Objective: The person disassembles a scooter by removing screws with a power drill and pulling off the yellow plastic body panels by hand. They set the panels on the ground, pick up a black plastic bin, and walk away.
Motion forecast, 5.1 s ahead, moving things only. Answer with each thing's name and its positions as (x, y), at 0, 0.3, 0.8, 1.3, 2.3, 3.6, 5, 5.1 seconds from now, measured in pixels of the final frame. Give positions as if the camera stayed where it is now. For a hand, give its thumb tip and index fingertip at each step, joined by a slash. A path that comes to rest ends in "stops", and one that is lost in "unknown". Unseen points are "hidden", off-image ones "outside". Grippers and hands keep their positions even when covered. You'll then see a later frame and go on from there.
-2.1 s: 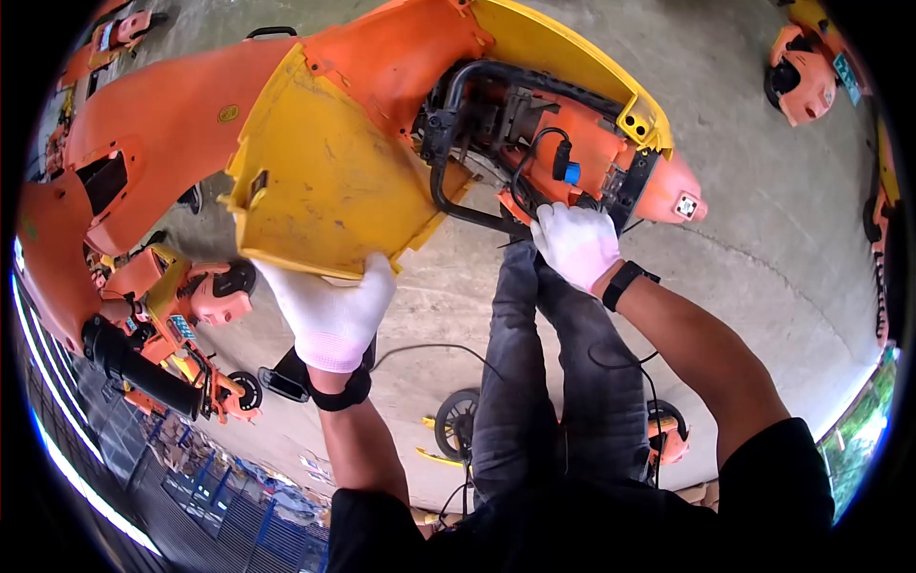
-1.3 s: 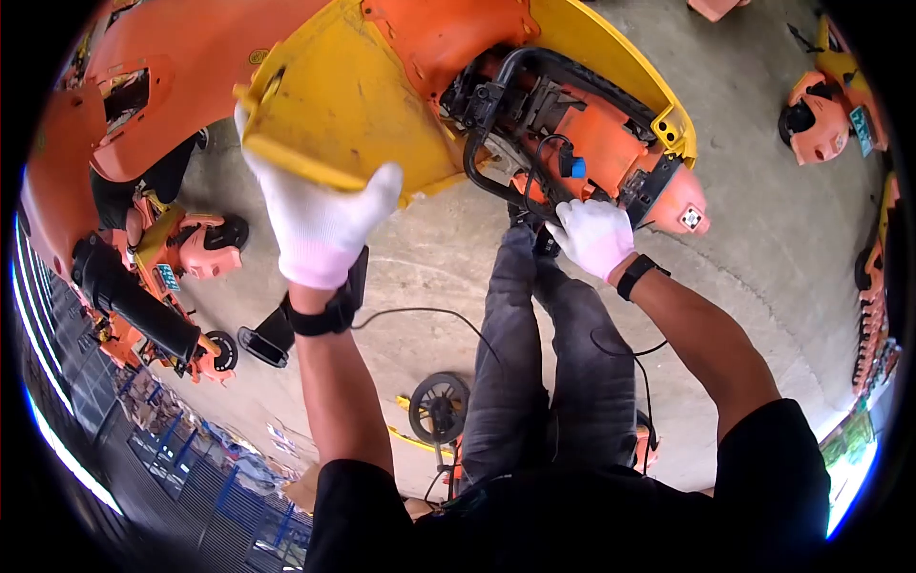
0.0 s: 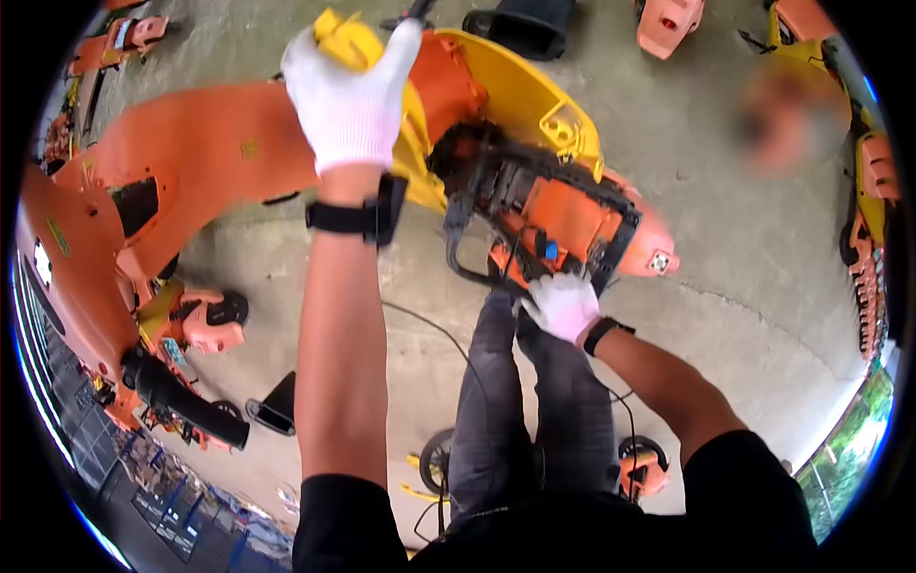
yellow and orange plastic body panel: (451, 93) (428, 105) (427, 120) (427, 120) (427, 120) (465, 99) (437, 109) (437, 109)
left hand: (410, 28)/(320, 26) (362, 162)/(306, 151) (620, 250)/(583, 225) (594, 180)/(554, 193) (595, 198)/(588, 208) (599, 203)/(591, 214) (597, 213)/(587, 214) (598, 213)/(589, 215)
right hand: (528, 301)/(543, 294) (527, 299)/(541, 294) (563, 334)/(561, 331) (783, 381)/(782, 379) (716, 40)/(717, 49) (524, 57)/(523, 64) (551, 81)/(524, 108) (641, 99)/(635, 117)

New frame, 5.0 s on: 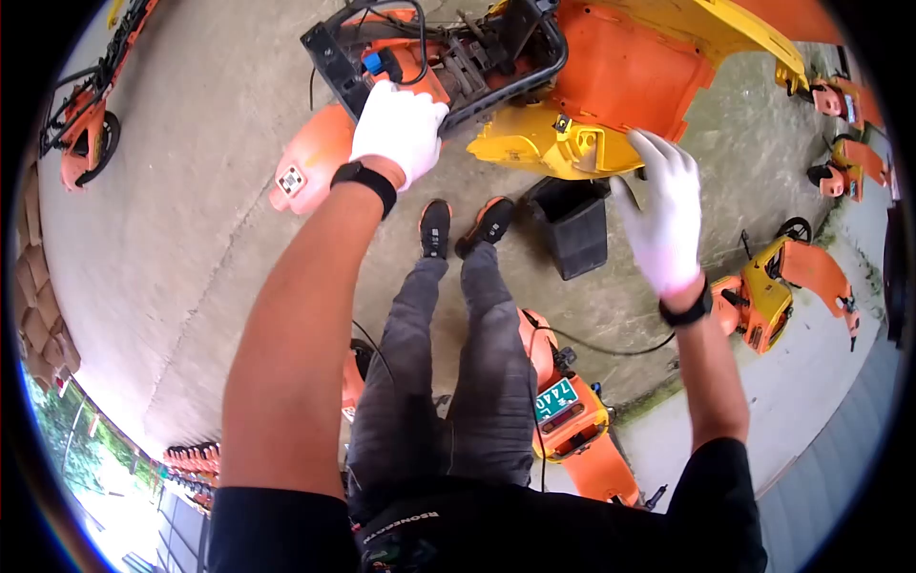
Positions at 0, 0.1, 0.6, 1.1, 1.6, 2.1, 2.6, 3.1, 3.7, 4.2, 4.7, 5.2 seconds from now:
yellow and orange plastic body panel: (623, 86) (623, 86) (623, 86) (609, 97) (607, 123) (608, 139) (618, 127) (615, 122) (612, 124) (611, 97) stops
left hand: (428, 128)/(430, 117) (426, 129)/(426, 119) (432, 120)/(429, 125) (432, 132)/(420, 119) (410, 125)/(417, 108) (408, 120)/(415, 109) (409, 120)/(415, 104) (416, 133)/(422, 118) (418, 125)/(422, 111) (376, 132)/(378, 112) (415, 127)/(409, 120) (398, 116)/(396, 105)
right hand: (626, 177)/(637, 132) (586, 245)/(588, 224) (504, 135)/(488, 134) (512, 133)/(495, 124) (487, 137)/(471, 127) (495, 138)/(479, 127) (510, 147)/(493, 137) (502, 148)/(486, 139) (517, 144)/(502, 135) (518, 117)/(520, 111) (520, 114)/(520, 112) (523, 113)/(491, 113)

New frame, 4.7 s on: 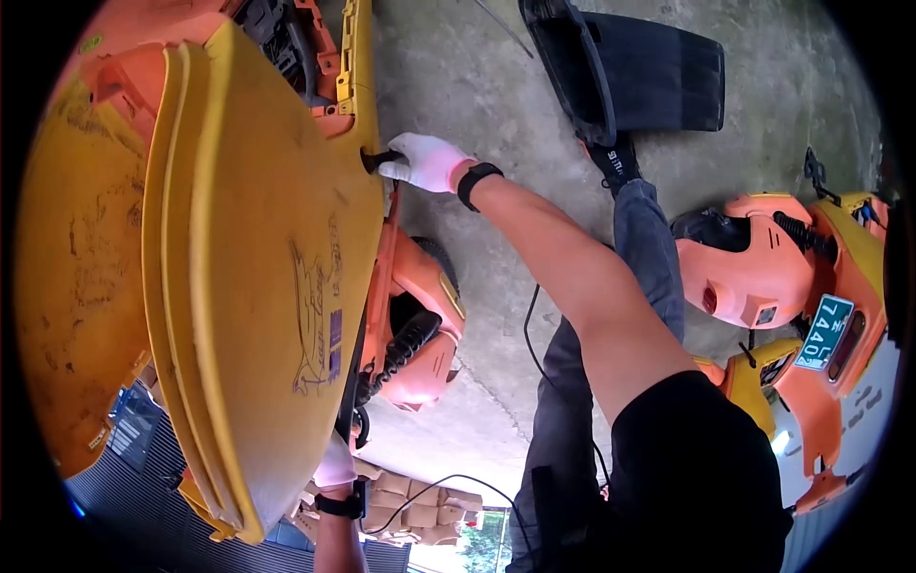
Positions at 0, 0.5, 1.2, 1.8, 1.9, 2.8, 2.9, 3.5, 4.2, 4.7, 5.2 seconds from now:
yellow and orange plastic body panel: (215, 258) (215, 258) (215, 258) (215, 258) (215, 258) (215, 258) (215, 258) (216, 207) (214, 232) (250, 143) (297, 122)
left hand: (323, 413)/(320, 405) (316, 415)/(310, 405) (335, 420)/(317, 400) (344, 427)/(331, 410) (337, 422)/(323, 407) (333, 404)/(330, 391) (335, 403)/(325, 400) (331, 406)/(315, 402) (332, 405)/(316, 399) (334, 405)/(321, 398) (319, 406)/(317, 398)
right hand: (383, 166)/(393, 148) (371, 177)/(380, 207) (385, 129)/(384, 139) (365, 113)/(364, 118) (364, 102)/(366, 115) (309, 121)/(319, 84) (124, 404)/(89, 289) (300, 438)/(288, 399) (324, 458)/(305, 421) (430, 372)/(399, 361) (498, 298)/(456, 316)

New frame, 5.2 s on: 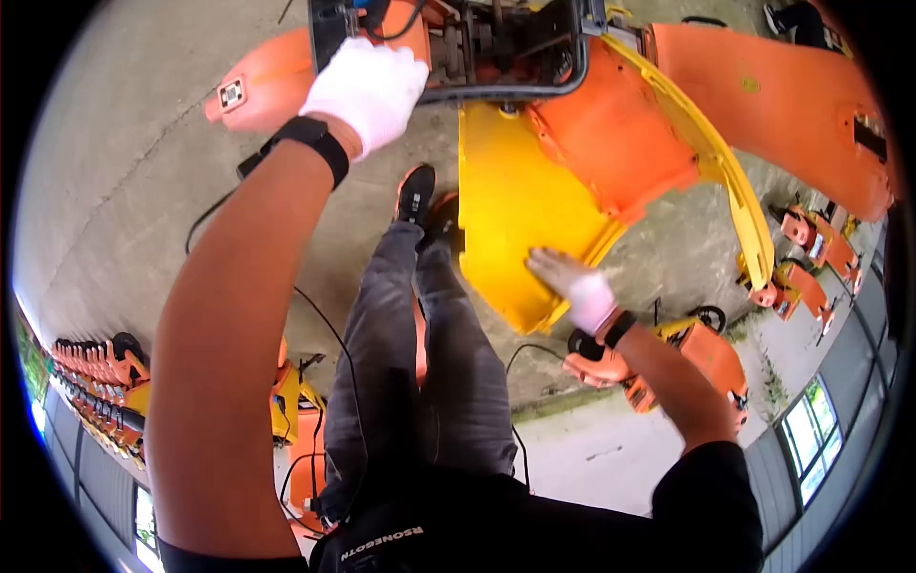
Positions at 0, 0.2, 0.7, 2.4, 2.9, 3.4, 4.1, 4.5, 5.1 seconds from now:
yellow and orange plastic body panel: (587, 172) (581, 166) (582, 173) (556, 176) (570, 180) (586, 186) (562, 178) (542, 176) (590, 176)
left hand: (397, 88)/(398, 79) (392, 85)/(398, 77) (391, 90)/(397, 73) (375, 89)/(384, 75) (384, 75)/(391, 64) (386, 83)/(388, 70) (379, 88)/(376, 69) (384, 88)/(384, 69) (389, 85)/(392, 68)
right hand: (555, 279)/(532, 256) (523, 268)/(506, 236) (553, 266)/(541, 237) (524, 259)/(519, 249) (546, 270)/(542, 251) (591, 275)/(566, 256) (533, 272)/(530, 272) (522, 261)/(522, 265) (599, 280)/(590, 276)

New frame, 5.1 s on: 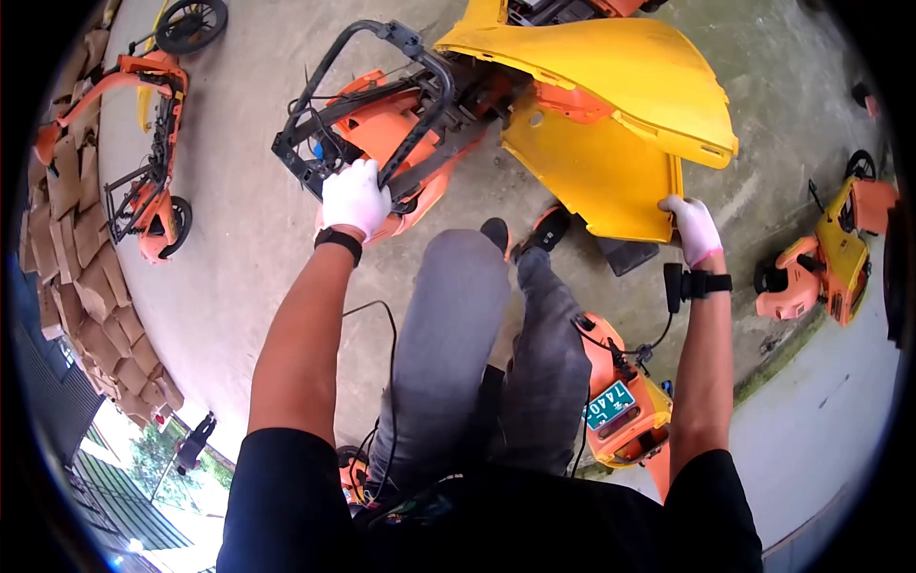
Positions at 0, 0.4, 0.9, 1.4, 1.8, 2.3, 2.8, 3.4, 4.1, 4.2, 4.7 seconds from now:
yellow and orange plastic body panel: (601, 115) (613, 106) (610, 115) (615, 109) (637, 80) (608, 64) outside outside outside stops
left hand: (380, 181)/(373, 171) (375, 175)/(370, 166) (376, 180)/(373, 172) (377, 182)/(371, 176) (378, 183)/(371, 173) (386, 187)/(375, 174) (378, 185)/(376, 178) (383, 189)/(385, 185) (391, 188)/(392, 185) (389, 187)/(390, 184) (388, 182)/(385, 175)
right hand: (666, 200)/(663, 203) (710, 189)/(710, 198) (680, 208)/(680, 210) (714, 174)/(714, 177) (756, 117)/(749, 125) (709, 166)/(706, 96) outside unknown

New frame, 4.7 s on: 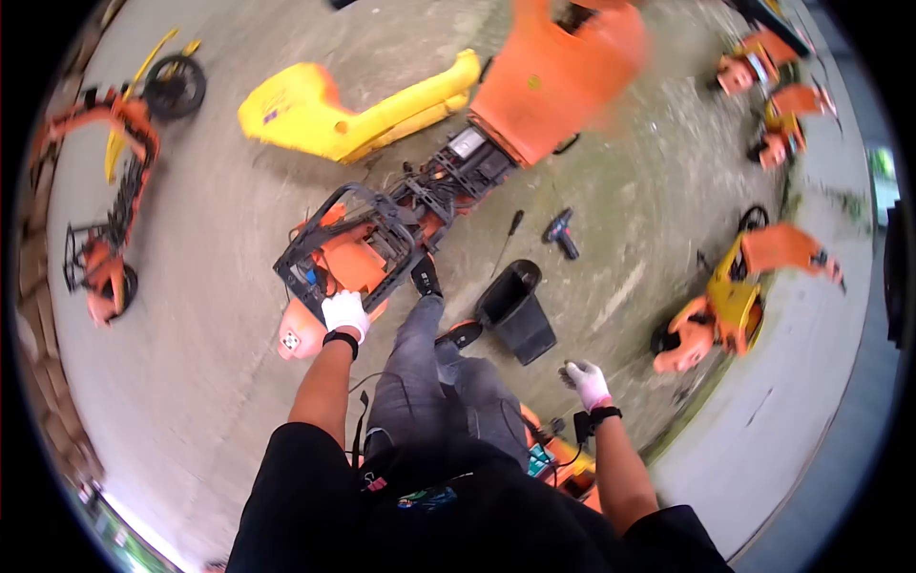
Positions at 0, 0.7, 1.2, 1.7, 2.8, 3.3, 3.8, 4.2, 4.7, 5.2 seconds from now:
black plastic bin: (517, 312) (517, 312) (517, 312) (517, 312) (517, 312) (517, 312) (517, 312) (518, 317) (546, 335) (572, 304)
cordless power drill: (560, 232) (560, 232) (560, 232) (560, 232) (560, 232) (558, 268) (554, 311) (550, 353) (506, 454) (408, 466)
long screwdriver with black handle: (508, 239) (508, 239) (508, 239) (508, 239) (508, 239) (518, 246) (528, 254) (537, 260) (584, 298) hidden
left hand: (359, 305)/(356, 299) (405, 308)/(398, 302) (391, 336)/(387, 332) (473, 277)/(462, 274) (522, 230)/(525, 228) unknown
right hand: (569, 361)/(565, 363) (542, 439)/(537, 438) (560, 434)/(555, 431) (561, 420)/(555, 419) (568, 291)/(568, 295) unknown

